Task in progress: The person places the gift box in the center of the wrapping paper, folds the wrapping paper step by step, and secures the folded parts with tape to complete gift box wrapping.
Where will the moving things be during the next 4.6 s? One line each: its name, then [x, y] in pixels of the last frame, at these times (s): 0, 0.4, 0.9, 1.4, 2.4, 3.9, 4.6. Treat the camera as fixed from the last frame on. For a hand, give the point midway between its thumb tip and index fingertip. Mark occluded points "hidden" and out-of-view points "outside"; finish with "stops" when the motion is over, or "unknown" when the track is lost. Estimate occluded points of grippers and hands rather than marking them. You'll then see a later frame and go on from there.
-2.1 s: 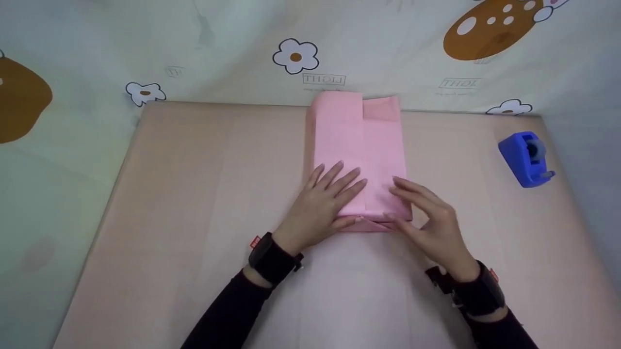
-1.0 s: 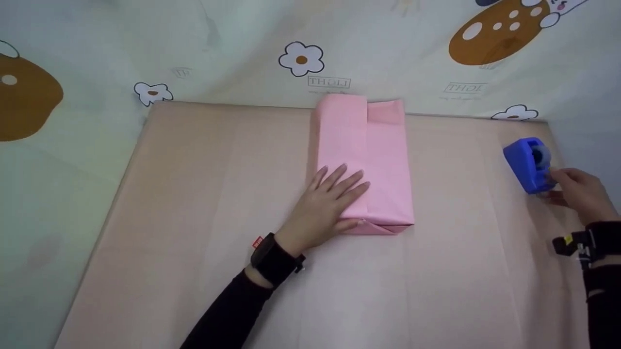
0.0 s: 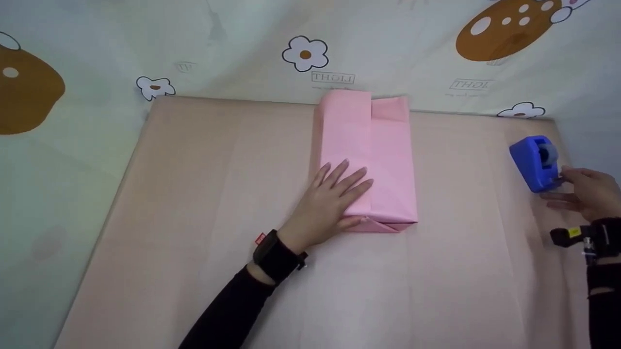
piece of clear tape: [558, 179] [560, 185] [556, 194] [547, 197] [372, 222] [372, 219] [388, 216]

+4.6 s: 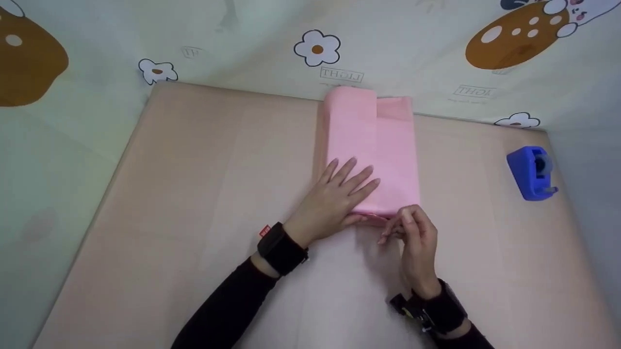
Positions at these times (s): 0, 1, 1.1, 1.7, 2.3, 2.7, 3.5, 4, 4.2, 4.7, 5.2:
gift box in pink wrapping paper: [372, 164] [372, 164] [372, 164] [372, 164] [372, 164] [372, 164] [372, 164] [372, 164] [372, 164] [372, 165] [378, 198]
piece of clear tape: [392, 214] [383, 208] [383, 205] [382, 205] [385, 211] [385, 209] [385, 205] [385, 203] [387, 203] hidden hidden
left hand: [368, 203] [369, 202] [369, 203] [372, 205] [370, 209] [375, 213] [377, 209] [376, 206] [377, 213] [380, 223] [358, 246]
right hand: [391, 219] [383, 211] [383, 208] [383, 204] [384, 212] [385, 214] [387, 203] [383, 201] [386, 197] [388, 197] [374, 261]

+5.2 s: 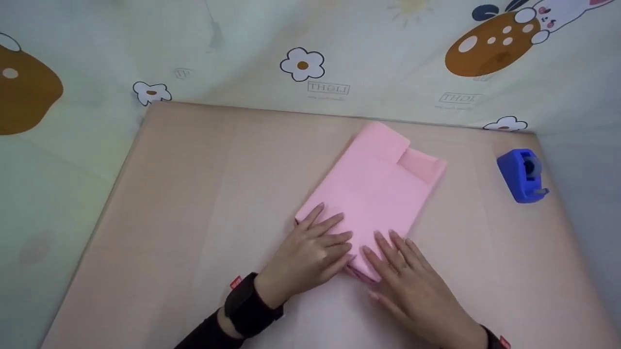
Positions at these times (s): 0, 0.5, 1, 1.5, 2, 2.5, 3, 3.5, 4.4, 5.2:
gift box in pink wrapping paper: [367, 206] [366, 207] [381, 224] [357, 199] [353, 156] [357, 159] stops
left hand: [349, 255] [367, 265] [314, 212] [311, 187] [311, 145] [312, 150] [349, 182] [360, 178] [354, 177] [354, 174]
right hand: [366, 269] [356, 177] [406, 195] [392, 201] [388, 153] [394, 159] [375, 181] [370, 179] [360, 175] [361, 175]

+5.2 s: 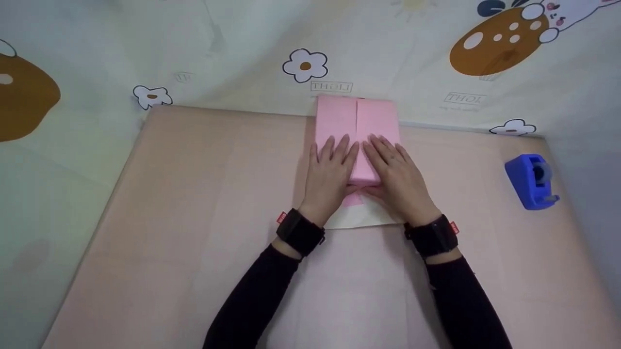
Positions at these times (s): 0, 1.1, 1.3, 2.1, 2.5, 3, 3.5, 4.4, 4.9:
left hand: [353, 169] [310, 201] [309, 203] [309, 196] [306, 195] [306, 198] [305, 219] [322, 196] [364, 168]

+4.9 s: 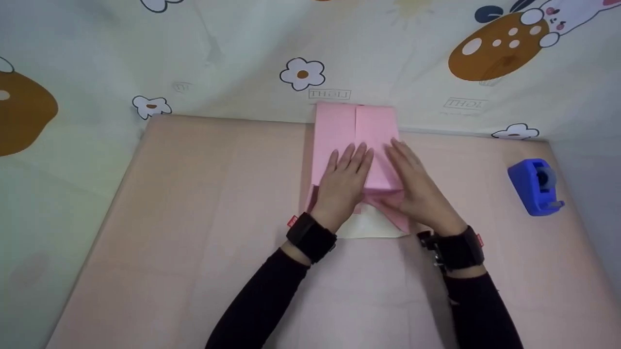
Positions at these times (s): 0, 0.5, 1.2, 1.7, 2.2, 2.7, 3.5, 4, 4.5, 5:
left hand: [363, 176] [368, 176] [401, 197] [403, 200] [407, 215] [383, 221] [398, 227] [390, 225] [396, 236] [395, 237]
right hand: [377, 181] [397, 217] [391, 224] [391, 233] [382, 235] [404, 231] [408, 231] [397, 214] [395, 211] [389, 210]

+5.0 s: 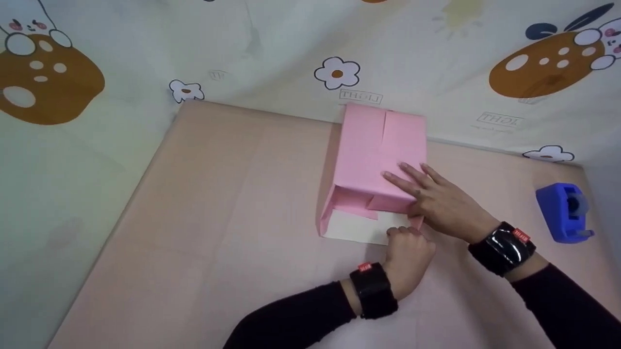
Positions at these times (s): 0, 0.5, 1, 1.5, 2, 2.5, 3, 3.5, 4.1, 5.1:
left hand: [411, 246] [395, 242] [407, 249] [412, 244] [416, 244] [411, 243] [415, 251] [413, 249] [398, 240] [400, 242]
right hand: [408, 219] [406, 221] [409, 220] [412, 231] [406, 225] [420, 233] [410, 237] [404, 235] [424, 224] [412, 219]

